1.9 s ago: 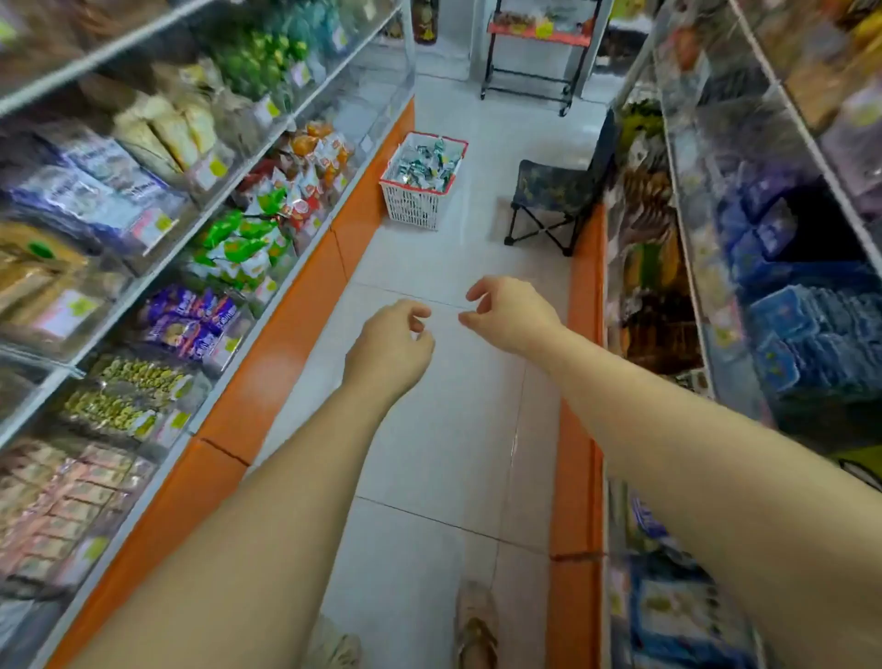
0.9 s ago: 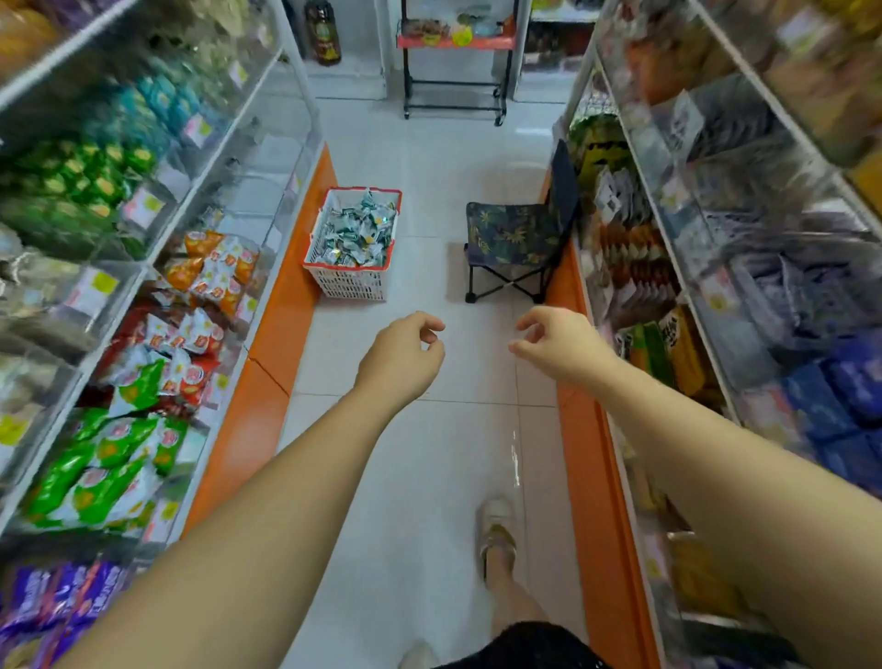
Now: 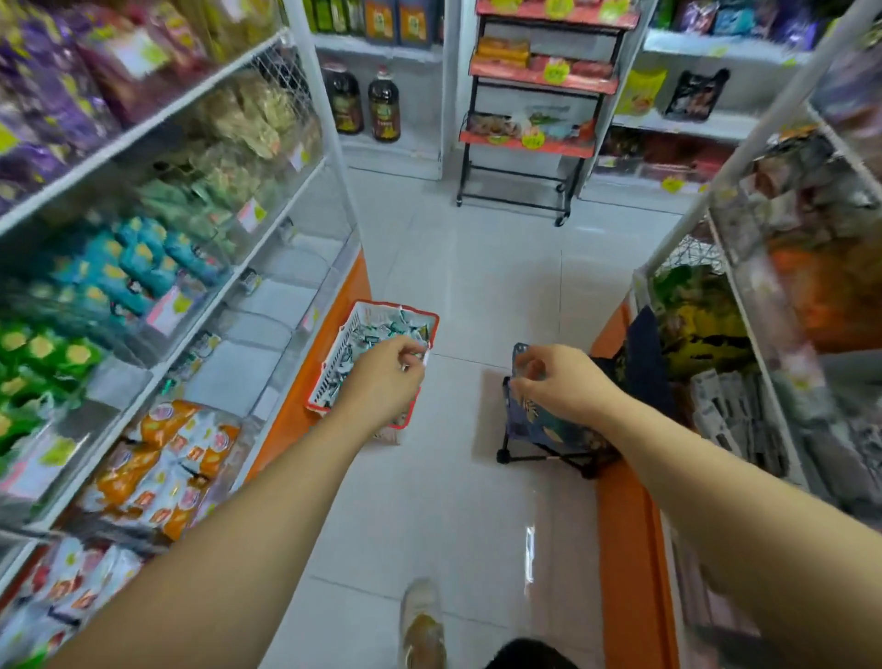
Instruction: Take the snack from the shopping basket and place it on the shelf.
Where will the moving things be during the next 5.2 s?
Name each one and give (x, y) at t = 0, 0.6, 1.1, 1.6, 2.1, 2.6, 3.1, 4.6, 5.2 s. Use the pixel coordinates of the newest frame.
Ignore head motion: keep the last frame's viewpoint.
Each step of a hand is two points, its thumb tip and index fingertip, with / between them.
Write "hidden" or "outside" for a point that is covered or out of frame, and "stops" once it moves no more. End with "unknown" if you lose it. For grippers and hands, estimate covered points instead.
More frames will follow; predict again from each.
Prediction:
green and white biscuit packet: hidden hidden hidden hidden hidden hidden (380, 315) (237, 295) (238, 295)
left hand: (410, 357)/(426, 349) (389, 225)/(394, 220) (333, 211)/(332, 210) (321, 216)/(319, 218) (332, 303)/(333, 303) (369, 332)/(369, 336) (372, 315)/(360, 316) (252, 306)/(249, 301) (253, 306)/(248, 301)
right hand: (511, 378)/(512, 365) (448, 222)/(449, 223) (379, 195)/(378, 198) (364, 191)/(363, 196) (370, 286)/(367, 291) (390, 323)/(384, 329) (374, 309)/(373, 307) (239, 288)/(230, 285) (238, 287)/(234, 284)

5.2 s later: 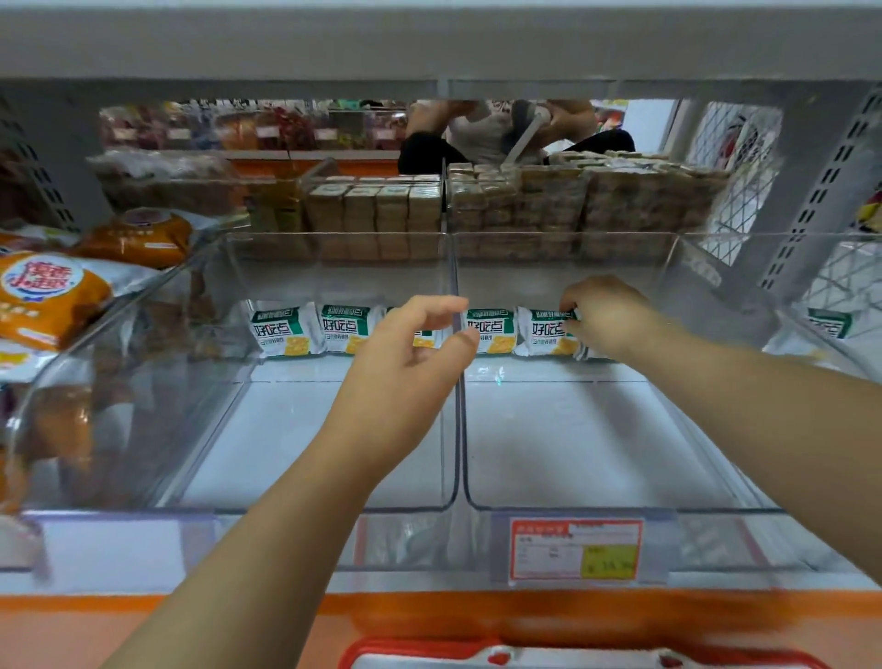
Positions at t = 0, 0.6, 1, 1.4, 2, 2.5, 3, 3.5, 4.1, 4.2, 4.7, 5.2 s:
green and white biscuit packet: hidden hidden hidden hidden outside outside outside (812, 351) (710, 332) (715, 331) (700, 337) (707, 331)
left hand: (474, 319)/(481, 294) (470, 316)/(476, 290) (499, 389)/(518, 351) outside outside outside outside (830, 318)/(781, 281) outside/(820, 281) (879, 325)/(830, 282) outside/(839, 288) outside/(837, 281)
right hand: (566, 318)/(567, 312) (567, 331)/(541, 325) (627, 395)/(604, 393) outside outside outside outside (822, 355)/(826, 326) (725, 335)/(696, 313) (739, 330)/(702, 314) (720, 361)/(699, 357) (741, 359)/(686, 338)

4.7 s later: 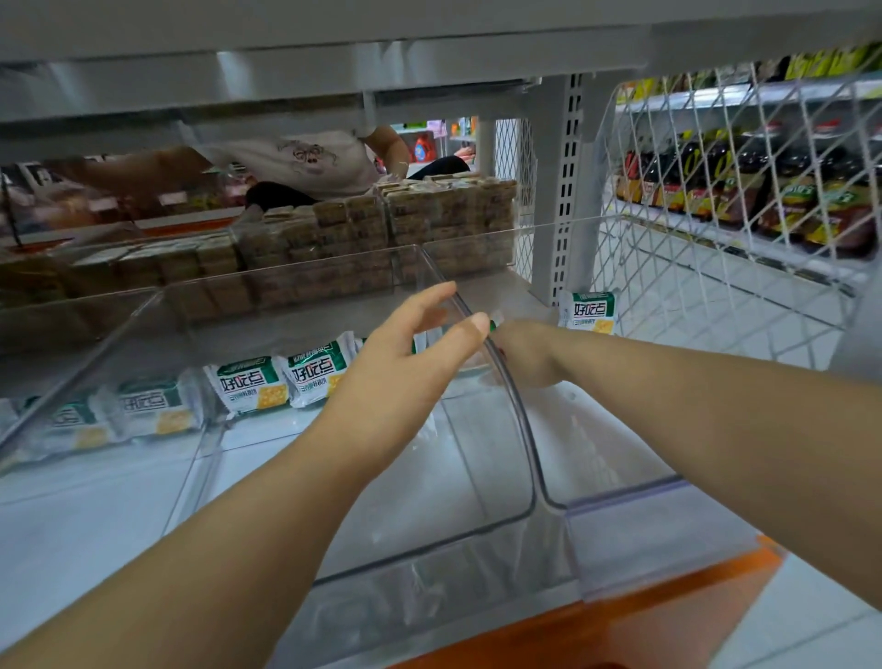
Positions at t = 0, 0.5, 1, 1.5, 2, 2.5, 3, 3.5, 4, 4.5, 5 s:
green and white biscuit packet: hidden hidden hidden outside outside hidden hidden (571, 321) (534, 332) stops
left hand: (499, 312)/(483, 276) (495, 313)/(481, 270) (514, 515)/(565, 468) outside outside outside (776, 554)/(787, 506) (476, 287)/(449, 257) (465, 288)/(450, 252) (480, 289)/(458, 250) (477, 273)/(453, 249)
right hand: (499, 363)/(488, 362) (511, 358)/(468, 346) (614, 434)/(575, 434) outside outside outside outside (578, 308)/(558, 298) (545, 321)/(526, 301) (563, 345)/(544, 345) (574, 363)/(556, 351)

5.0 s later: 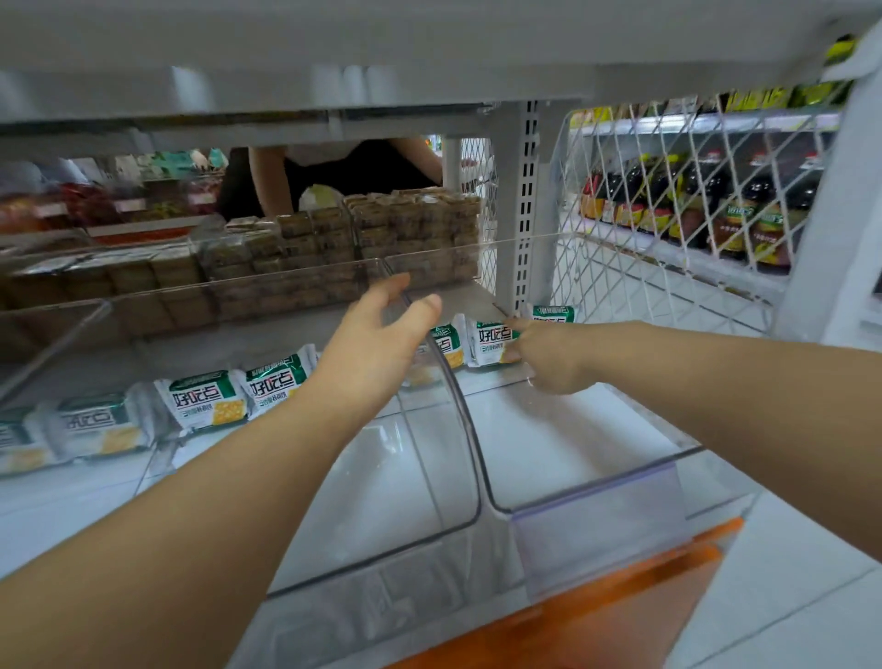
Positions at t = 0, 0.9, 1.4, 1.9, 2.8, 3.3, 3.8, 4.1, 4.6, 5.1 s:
green and white biscuit packet: hidden outside outside hidden hidden (612, 336) (579, 333) (567, 338) (566, 334) (558, 334)
left hand: (434, 287)/(413, 264) outside outside outside outside/(831, 536) (603, 347)/(587, 317) (579, 333)/(562, 316) (558, 347)/(542, 326) (557, 354)/(559, 317) (767, 519)/(803, 508)
right hand: (533, 373)/(517, 362) outside outside unknown

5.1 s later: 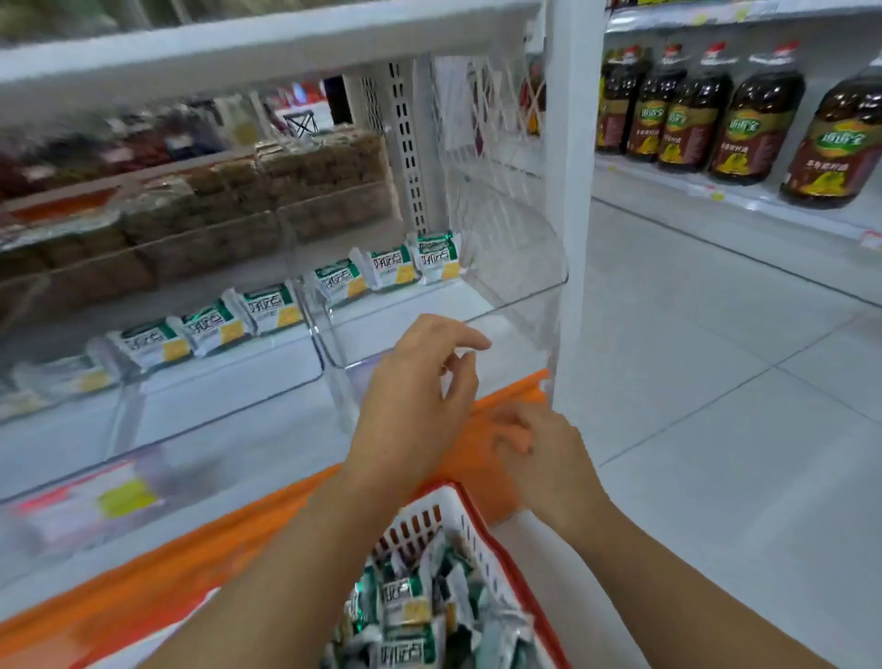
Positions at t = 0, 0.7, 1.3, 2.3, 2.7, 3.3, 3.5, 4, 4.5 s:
green and white biscuit packet: hidden (415, 600) (434, 548) (397, 265) (387, 280) (398, 271) stops
left hand: (468, 353)/(491, 345) (409, 628)/(413, 585) (414, 569)/(422, 523) (387, 265)/(385, 252) (375, 273)/(377, 262) (396, 258)/(399, 240) (404, 270)/(418, 253) (292, 610)/(304, 576) (316, 641)/(325, 615)
right hand: (497, 423)/(476, 419) (517, 611)/(491, 583) (438, 500)/(461, 538) (504, 290)/(509, 311) (506, 287)/(505, 307) (512, 297)/(504, 299) (490, 348)/(478, 345) (394, 654)/(394, 598) (346, 638)/(327, 589)

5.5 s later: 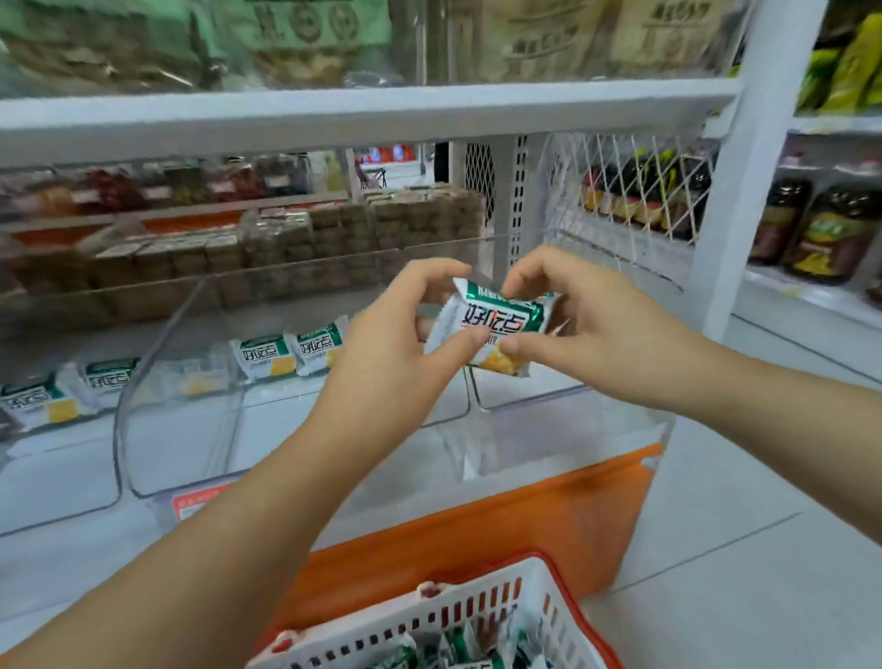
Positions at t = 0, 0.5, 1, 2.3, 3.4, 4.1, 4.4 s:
green and white biscuit packet: hidden hidden hidden (489, 321) (488, 314) (492, 318) (488, 341)
green and white biscuit packet: (493, 327) (468, 323) (462, 328) (451, 323) stops
left hand: (487, 320)/(481, 266) (459, 291)/(458, 277) (455, 292)/(457, 275) (456, 309)/(467, 299) (460, 308)/(472, 298) (452, 310)/(462, 290) (404, 454)/(428, 433)
right hand: (493, 340)/(502, 301) (472, 332)/(466, 306) (462, 325)/(451, 306) (495, 364)/(486, 295) (508, 350)/(467, 331) (514, 339)/(482, 319) (490, 426)/(466, 426)

